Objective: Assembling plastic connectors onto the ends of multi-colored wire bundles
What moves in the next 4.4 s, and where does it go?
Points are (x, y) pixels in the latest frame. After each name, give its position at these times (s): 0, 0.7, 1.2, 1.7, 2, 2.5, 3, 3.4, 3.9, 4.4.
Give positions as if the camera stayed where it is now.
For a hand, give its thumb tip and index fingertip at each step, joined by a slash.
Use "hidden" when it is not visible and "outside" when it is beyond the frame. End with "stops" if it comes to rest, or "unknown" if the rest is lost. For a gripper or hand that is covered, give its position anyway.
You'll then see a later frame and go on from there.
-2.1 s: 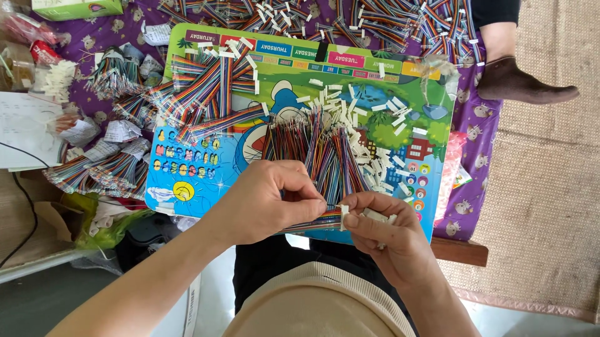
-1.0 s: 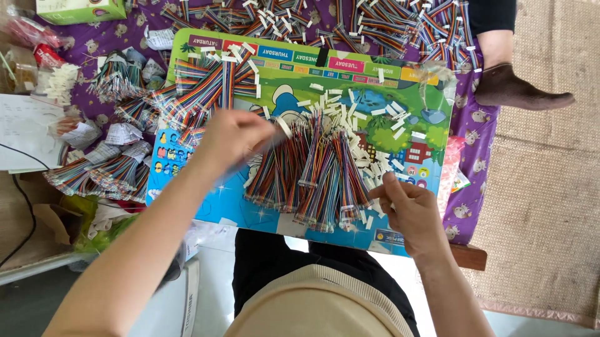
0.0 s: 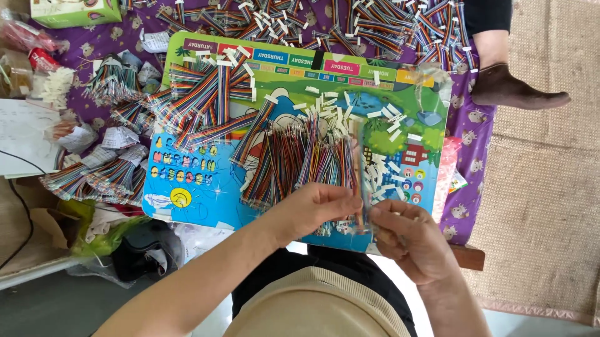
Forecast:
rainbow ribbon cable: (358, 178) (321, 187) (309, 245) (302, 232) (300, 238) (286, 245) (275, 235) (274, 234) (276, 234) (289, 235)
handful of white plastic connectors: hidden (374, 245) (374, 230) (374, 215) (372, 221) (366, 217) (382, 249) (378, 244) (372, 237) (367, 231)
white plastic connector: hidden hidden hidden hidden hidden (350, 227) (342, 224) (342, 227) (340, 224) (331, 227)
left hand: (360, 202)/(369, 211) (316, 135)/(329, 132) (350, 212)/(347, 227) (341, 202)/(346, 209) (340, 221)/(347, 227) (340, 239)/(338, 250) (329, 234)/(320, 246) (329, 236)/(317, 244) (330, 236)/(313, 244) (323, 230)/(310, 250)
right hand: (372, 215)/(378, 222) (334, 236)/(327, 250) (360, 187)/(379, 220) (391, 189)/(341, 171) (356, 199)/(336, 172) (343, 218)/(330, 205) (350, 225)/(339, 214) (349, 230)/(340, 218) (344, 227)/(340, 220) (331, 229)/(330, 226)

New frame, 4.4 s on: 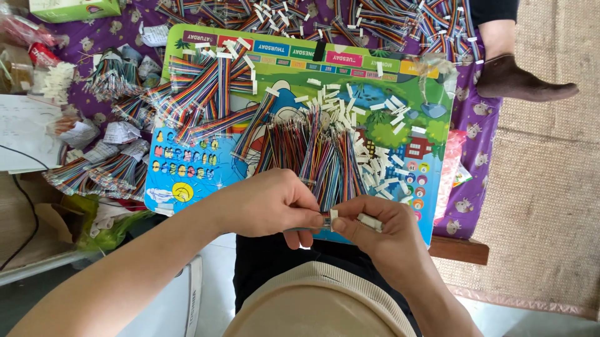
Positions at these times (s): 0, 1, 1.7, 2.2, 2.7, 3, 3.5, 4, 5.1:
rainbow ribbon cable: (291, 227) (305, 202) (230, 110) stops
rainbow ribbon cable: hidden hidden hidden (349, 170) (351, 171) (354, 171) (371, 164) (364, 150) (318, 239)
handful of white plastic connectors: (370, 223) (366, 212) hidden hidden hidden hidden (386, 238) hidden hidden
white plastic connector: (334, 219) (334, 204) (295, 135) (265, 83) stops
left hand: (326, 222)/(312, 242) (328, 209)/(314, 226) (265, 114)/(260, 108) (325, 176)/(326, 175) (332, 192)/(324, 200) (336, 198)/(326, 207) (366, 180)/(382, 188) (364, 196)/(372, 203) (363, 211)/(363, 218)
right hand: (333, 221)/(332, 218) (336, 208)/(337, 204) (369, 193)/(376, 197) (348, 201)/(358, 197) (350, 201)/(352, 199) (351, 196)/(352, 197) (370, 208)/(351, 213) (356, 205)/(373, 234) (371, 177)/(357, 190)

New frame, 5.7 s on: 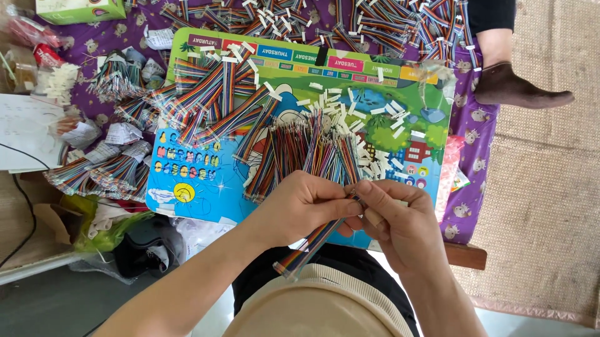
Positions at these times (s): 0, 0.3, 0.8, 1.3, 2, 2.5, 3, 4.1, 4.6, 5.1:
rainbow ribbon cable: (319, 234) (318, 236) (307, 236) (305, 228) (287, 240) (279, 231) (279, 229) (279, 234) (311, 229) (317, 208)
handful of white plastic connectors: hidden hidden (373, 200) (363, 202) (364, 217) (375, 245) (379, 246) (372, 224) (369, 225) (367, 219)
white plastic connector: hidden hidden hidden hidden (344, 222) (340, 225) (342, 225) (340, 220) (338, 222) (337, 209)
left hand: (358, 210)/(358, 220) (359, 207)/(362, 217) (348, 211)/(350, 216) (349, 205)/(350, 211) (338, 235)/(339, 243) (330, 231)/(323, 242) (331, 230)/(322, 239) (338, 230)/(323, 239) (330, 224)/(313, 244) (332, 219)/(315, 231)
right hand: (363, 182)/(351, 194) (363, 183)/(354, 199) (385, 187)/(361, 164) (360, 183)/(351, 167) (344, 219)/(337, 197) (348, 227)/(341, 218) (349, 228)/(341, 218) (342, 222)/(342, 220) (338, 225)/(343, 223) (338, 213)/(339, 212)

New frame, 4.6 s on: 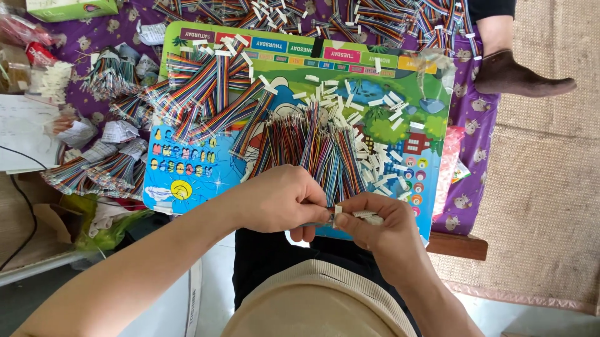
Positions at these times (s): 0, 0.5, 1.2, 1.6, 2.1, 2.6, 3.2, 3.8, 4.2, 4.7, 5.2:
rainbow ribbon cable: (307, 223) (314, 202) (221, 113) stops
rainbow ribbon cable: (310, 140) (310, 140) (310, 142) (319, 147) (341, 139) (317, 159) (323, 156) (315, 236) (314, 235) (308, 229) (303, 231)
handful of white plastic connectors: (368, 218) (366, 212) (363, 216) (359, 229) hidden hidden hidden hidden (383, 225) (379, 222) (376, 219)
white plastic connector: (337, 215) (335, 202) (254, 88) stops
left hand: (328, 218)/(311, 238) (331, 212)/(313, 226) (311, 165)/(302, 171) (326, 175)/(343, 182) (345, 198)/(360, 199) (307, 114)/(325, 114) (333, 143)/(344, 155) (357, 197)/(343, 216) (351, 200)/(346, 211) (351, 195)/(351, 204) (349, 193)/(351, 200)
right hand: (337, 219)/(342, 216) (336, 207)/(337, 205) (349, 181)/(339, 179) (333, 197)/(346, 210) (337, 206)/(356, 231) (330, 222)/(319, 232) (329, 219)/(311, 224) (357, 173)/(346, 177) (365, 173)/(348, 196) (368, 163)/(340, 188) (345, 171)/(338, 168)

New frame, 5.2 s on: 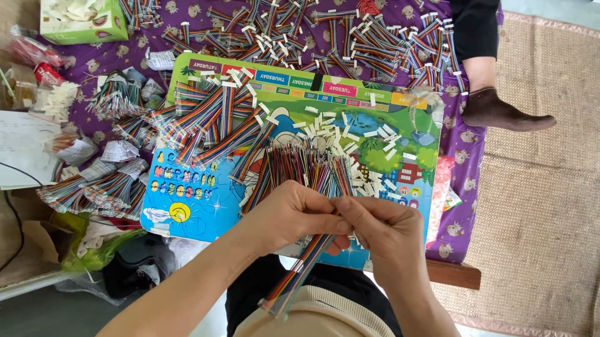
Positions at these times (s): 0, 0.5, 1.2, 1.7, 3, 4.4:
rainbow ribbon cable: (305, 262) (314, 245) (297, 256) (284, 261) (279, 251) (283, 252)
handful of white plastic connectors: (373, 250) (370, 247) (358, 237) (374, 259) (372, 244) (369, 244)
white plastic connector: hidden hidden hidden (339, 237) (342, 250) (339, 242)
left hand: (348, 225)/(349, 231) (348, 215)/(356, 220) (337, 240)/(348, 235) (333, 255)/(336, 262) (329, 256)/(320, 266) (329, 253)/(320, 262)
right hand: (344, 202)/(336, 199) (359, 188)/(340, 203) (355, 206)/(341, 207) (346, 242)/(340, 232) (349, 252)/(344, 242) (338, 244)/(338, 240)

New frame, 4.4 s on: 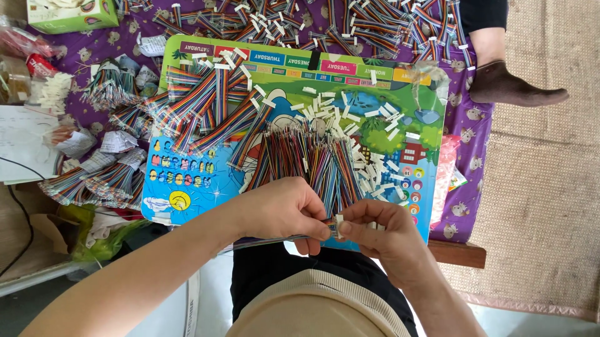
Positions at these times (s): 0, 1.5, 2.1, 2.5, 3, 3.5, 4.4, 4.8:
rainbow ribbon cable: (281, 238) (281, 205) (233, 115) (224, 109) stops
rainbow ribbon cable: hidden hidden (353, 176) (348, 177) (351, 164) (345, 154) (310, 229) (299, 222)
handful of white plastic connectors: (371, 227) (379, 241) (386, 234) (391, 230) (396, 225) hidden hidden (372, 213)
white plastic connector: (339, 226) (347, 210) (293, 134) (255, 80) stops
left hand: (329, 237)/(321, 246) (336, 222)/(332, 213) (274, 120)/(270, 120) (313, 171)/(316, 165) (355, 192)/(365, 203) (355, 190)/(365, 191) (355, 202)/(358, 207) (340, 190)/(342, 195)
right hand: (340, 228)/(339, 224) (348, 212)/(352, 212) (371, 196)/(371, 201) (359, 204)/(371, 208) (371, 201)/(368, 206) (341, 211)/(359, 232) (357, 169)/(341, 188) (371, 184)/(343, 172)

